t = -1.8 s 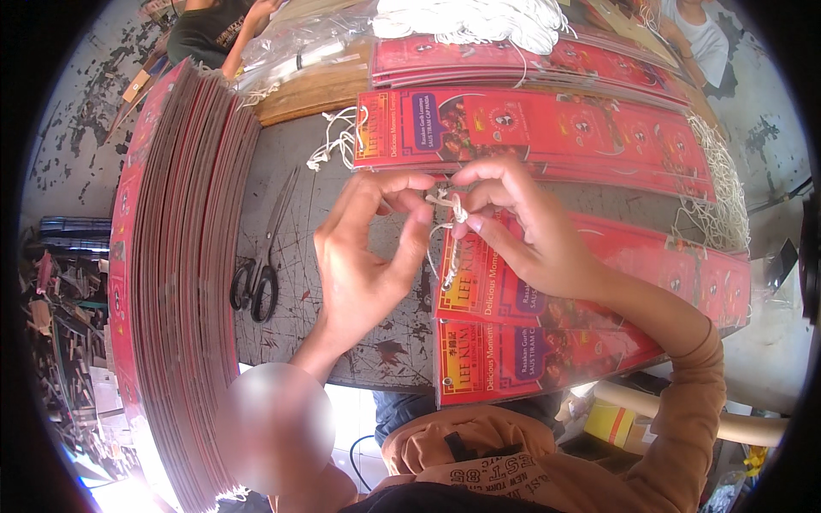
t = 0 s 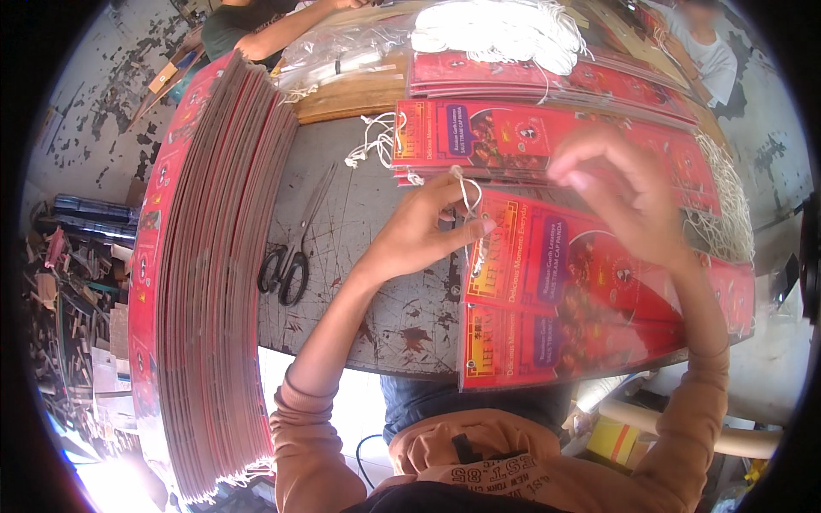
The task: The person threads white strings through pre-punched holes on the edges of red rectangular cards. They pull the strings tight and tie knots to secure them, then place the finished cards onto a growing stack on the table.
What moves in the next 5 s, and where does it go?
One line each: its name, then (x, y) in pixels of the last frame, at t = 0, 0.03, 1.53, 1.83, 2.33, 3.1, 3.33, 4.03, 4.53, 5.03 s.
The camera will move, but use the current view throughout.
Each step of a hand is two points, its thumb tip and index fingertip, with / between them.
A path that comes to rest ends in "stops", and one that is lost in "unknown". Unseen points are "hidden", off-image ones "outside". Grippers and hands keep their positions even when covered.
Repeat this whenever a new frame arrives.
red printed card: (609, 269) (610, 267) (573, 133) (572, 141) (584, 149) (577, 147) (559, 143) stops
white string: (467, 191) (465, 189) (358, 125) (367, 125) (362, 130) hidden hidden hidden hidden hidden
left hand: (491, 228)/(479, 203) (490, 227)/(479, 202) (387, 149)/(374, 124) (381, 154)/(375, 133) (381, 149)/(376, 134) (358, 138)/(352, 144) (341, 139)/(342, 150) (348, 135)/(349, 148) (357, 133)/(356, 143) (322, 137)/(335, 150)
right hand: (570, 190)/(557, 168) (581, 193)/(568, 168) (510, 175)/(509, 135) (503, 177)/(515, 121) (502, 189)/(507, 127) (511, 193)/(511, 134) (512, 190)/(509, 132) (617, 218)/(590, 140) (767, 330)/(763, 300) (736, 400)/(743, 403)

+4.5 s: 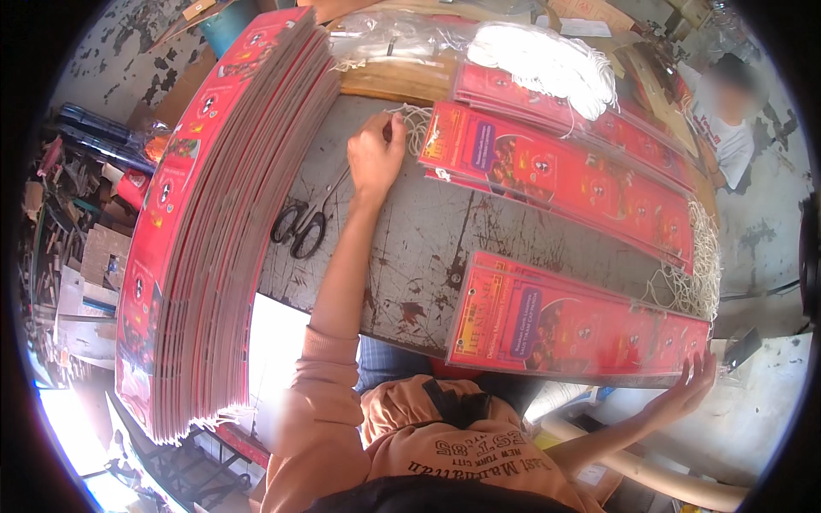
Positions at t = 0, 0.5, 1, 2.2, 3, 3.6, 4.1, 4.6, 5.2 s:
red printed card: (586, 330) (586, 330) (586, 330) (586, 330) (586, 330) (587, 332) (589, 333) (591, 330) (609, 338)
white string: hidden hidden hidden hidden hidden (660, 291) (583, 335) (591, 329) (598, 347)
left hand: (398, 116)/(393, 124) (371, 112)/(377, 126) (371, 108)/(381, 123) (326, 299)/(322, 297) (430, 369)/(424, 362) (451, 364)/(430, 360) (453, 369)/(434, 375) (449, 360)/(434, 371) (457, 365)/(464, 358)
right hand: (712, 379)/(713, 354) (674, 437)/(680, 442) (674, 408)/(661, 422) (658, 434)/(649, 438) (656, 281)/(652, 273) (653, 312)/(654, 307) (511, 342)/(517, 336) (506, 345)/(512, 340) (513, 368)/(525, 360)

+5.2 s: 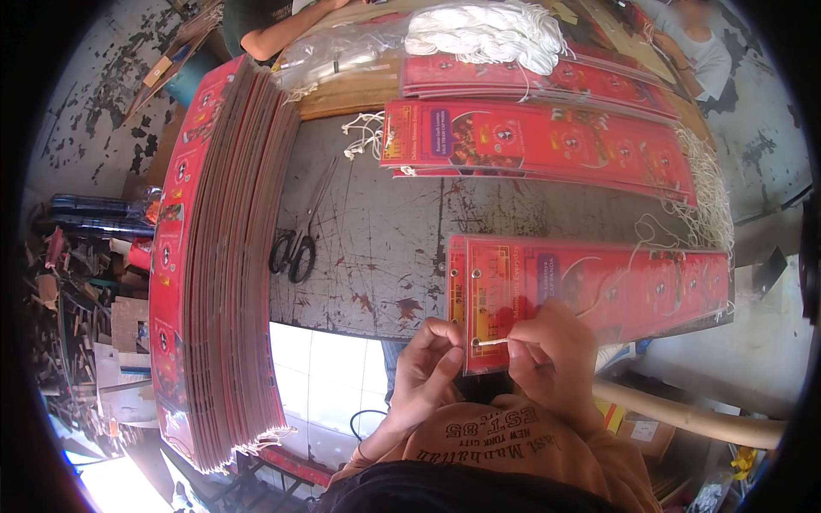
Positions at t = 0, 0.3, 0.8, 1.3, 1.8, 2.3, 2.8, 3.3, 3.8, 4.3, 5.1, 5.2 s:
red printed card: (605, 295) (603, 294) (598, 291) (580, 292) (577, 292) (575, 290) stops
white string: (590, 308) (587, 301) (554, 299) (414, 319) (458, 342) (527, 305) (521, 315) (458, 344) (458, 346) (452, 331) (460, 335) (460, 334)
left hand: (454, 352)/(460, 344) (460, 354)/(467, 325) (436, 336)/(436, 326) (310, 326)/(319, 321) (386, 296)/(382, 287) (441, 282)/(430, 271) (383, 284)/(390, 285) (397, 302)/(374, 256) (387, 295)/(372, 266) (343, 291)/(344, 286) (430, 279)/(436, 265) (429, 280)/(436, 266)
right hand: (507, 345)/(512, 336) (498, 343)/(503, 335) (468, 360)/(470, 318) (466, 338)/(457, 320) (466, 357)/(467, 339) (649, 251)/(625, 283) (730, 269)/(722, 263) (461, 275)/(464, 265) (458, 273)/(461, 265) (455, 274)/(459, 264) stops

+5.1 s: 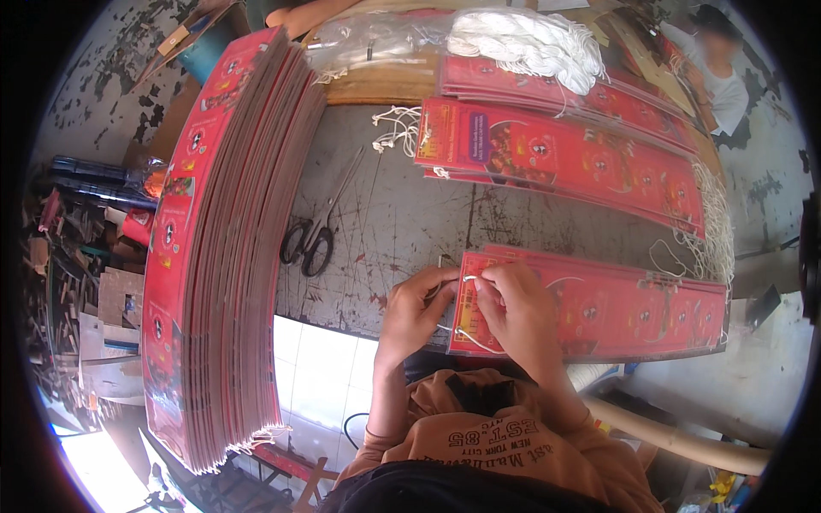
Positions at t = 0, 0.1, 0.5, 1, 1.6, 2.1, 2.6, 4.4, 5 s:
left hand: (451, 285)/(459, 271) (451, 286)/(459, 273) (449, 286)/(456, 274) (450, 290)/(462, 271) (450, 280)/(449, 272) stops
right hand: (480, 286)/(487, 277) (479, 285)/(485, 276) (477, 288)/(480, 277) (465, 285)/(480, 283) (461, 290)/(481, 287) stops

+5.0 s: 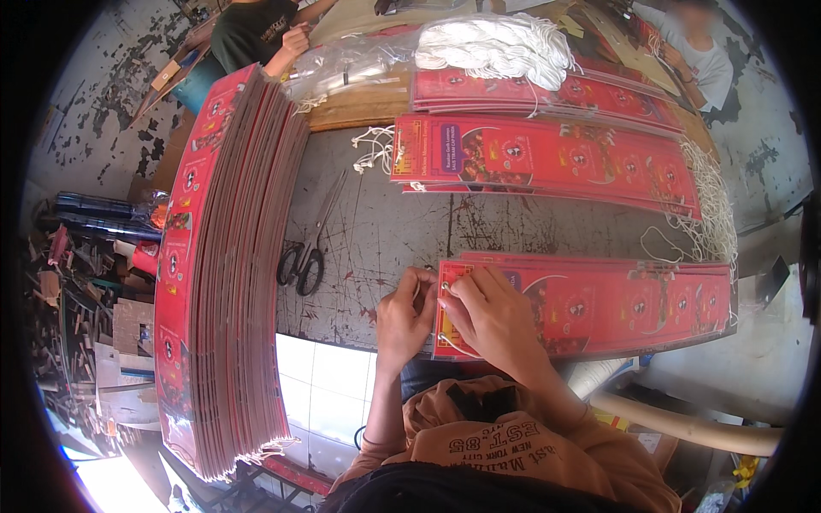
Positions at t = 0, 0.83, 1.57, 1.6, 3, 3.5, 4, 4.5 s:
white string: (459, 350) (462, 352) (487, 358) (492, 357) (464, 303) (486, 309) (488, 296) (495, 299)
left hand: (432, 285)/(429, 281) (431, 285)/(428, 281) (413, 277)/(412, 275) (409, 277)/(409, 274) (470, 298)/(455, 260) (471, 311)/(485, 281) (477, 310)/(482, 274) (483, 327)/(487, 298)
right hand: (447, 299)/(459, 292) (446, 301)/(461, 294) (484, 294)/(490, 286) (489, 292)/(494, 286) (492, 303)/(491, 280) (488, 307)/(490, 299) stops

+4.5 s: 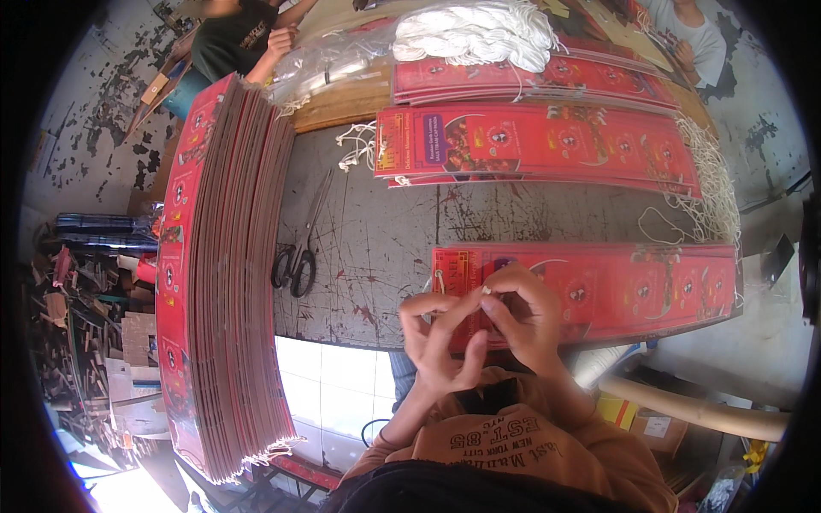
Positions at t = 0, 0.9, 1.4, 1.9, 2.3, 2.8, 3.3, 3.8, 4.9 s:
white string: (485, 291) (446, 317) (451, 306) (445, 291) (450, 303) (454, 301) (461, 302) (442, 307) (430, 308)
left hand: (473, 321)/(475, 291) (453, 333)/(448, 329) (442, 323)/(438, 312) (438, 317)/(448, 307) (445, 311)/(439, 293) (446, 303)/(438, 288) (464, 316)/(452, 301) (440, 309)/(424, 305) (418, 321)/(396, 304)
right hand: (479, 301)/(485, 293) (456, 341)/(456, 331) (455, 316)/(457, 302) (457, 311)/(459, 297) (460, 311)/(459, 300) (462, 313)/(460, 302) (468, 312)/(467, 307) (451, 327)/(447, 300) (453, 311)/(447, 301)

